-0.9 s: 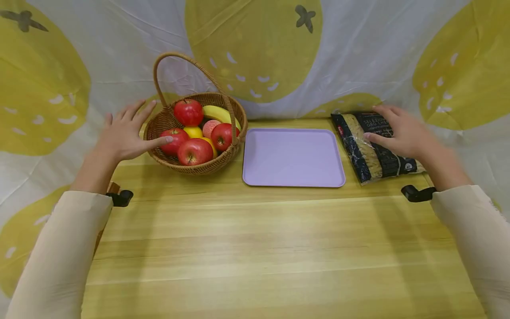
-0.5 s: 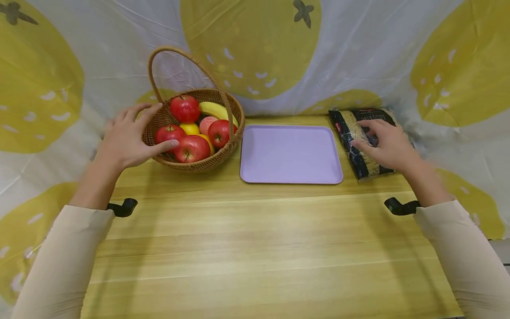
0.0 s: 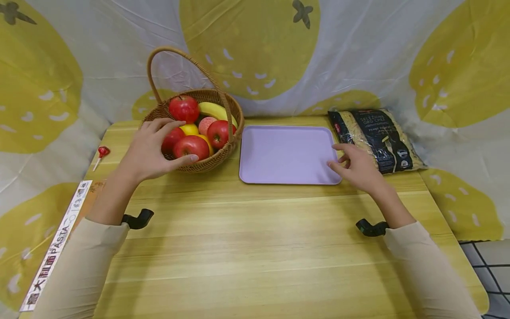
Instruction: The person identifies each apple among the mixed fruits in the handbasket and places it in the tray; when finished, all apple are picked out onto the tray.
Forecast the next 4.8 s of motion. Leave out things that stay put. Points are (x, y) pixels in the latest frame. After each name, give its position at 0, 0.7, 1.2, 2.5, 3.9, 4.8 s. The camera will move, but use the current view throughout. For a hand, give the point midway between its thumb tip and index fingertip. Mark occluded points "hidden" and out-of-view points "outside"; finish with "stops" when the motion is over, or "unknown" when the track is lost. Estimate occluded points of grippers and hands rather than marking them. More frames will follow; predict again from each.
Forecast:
red apple: (190, 149) (190, 149) (194, 147) (193, 141) (265, 149) (267, 133)
left hand: (183, 140) (194, 144) (196, 143) (197, 136) (265, 146) (263, 127)
right hand: (326, 155) (324, 170) (325, 173) (327, 172) stops

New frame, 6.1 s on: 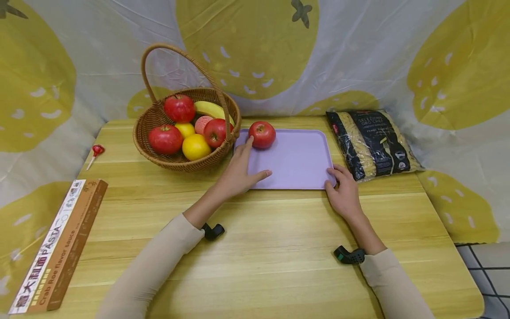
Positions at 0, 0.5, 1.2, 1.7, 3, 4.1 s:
red apple: (165, 140) (165, 140) (165, 140) (165, 140) (171, 136) (167, 127)
left hand: (257, 154) (245, 165) (175, 132) (163, 128) (165, 138) (167, 123)

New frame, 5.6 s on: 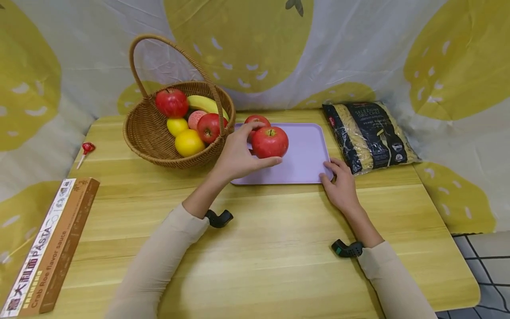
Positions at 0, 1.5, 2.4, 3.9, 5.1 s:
red apple: (269, 143) (295, 131) stops
left hand: (268, 142) (291, 129) (283, 156) (203, 123) (209, 126)

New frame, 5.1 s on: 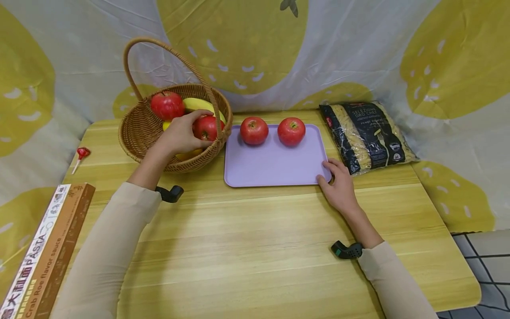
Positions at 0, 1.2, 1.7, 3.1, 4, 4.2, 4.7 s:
red apple: (206, 128) (183, 127) (211, 146) (256, 157) stops
left hand: (205, 128) (181, 124) (212, 144) (253, 154) (243, 156) (240, 161) (203, 136)

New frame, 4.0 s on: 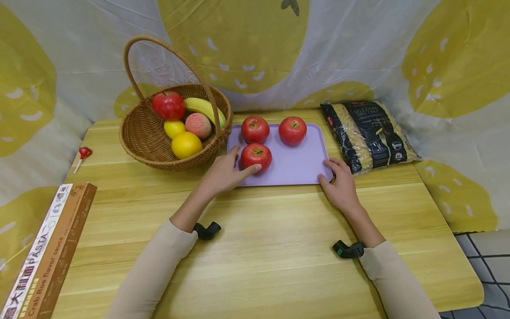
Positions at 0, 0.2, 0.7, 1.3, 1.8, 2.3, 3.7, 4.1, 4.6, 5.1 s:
red apple: (168, 106) (168, 106) (168, 106) (168, 106) (169, 105) (168, 105) (175, 105) (172, 105) (168, 114) (180, 126)
left hand: (244, 155) (241, 160) (204, 135) (165, 99) (161, 93) (159, 96) (168, 99) (168, 99) (168, 106) (181, 120)

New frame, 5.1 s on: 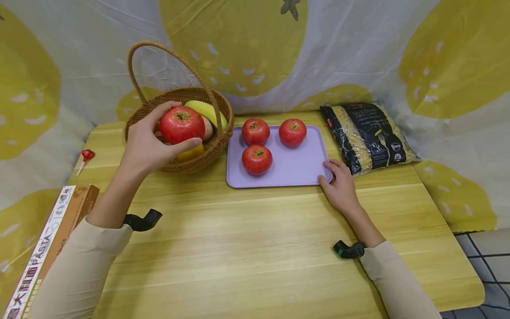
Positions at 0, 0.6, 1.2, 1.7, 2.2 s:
red apple: (182, 127) (235, 141) (283, 147) (297, 149) (300, 157)
left hand: (183, 122) (238, 140) (286, 145) (297, 146) (299, 155)

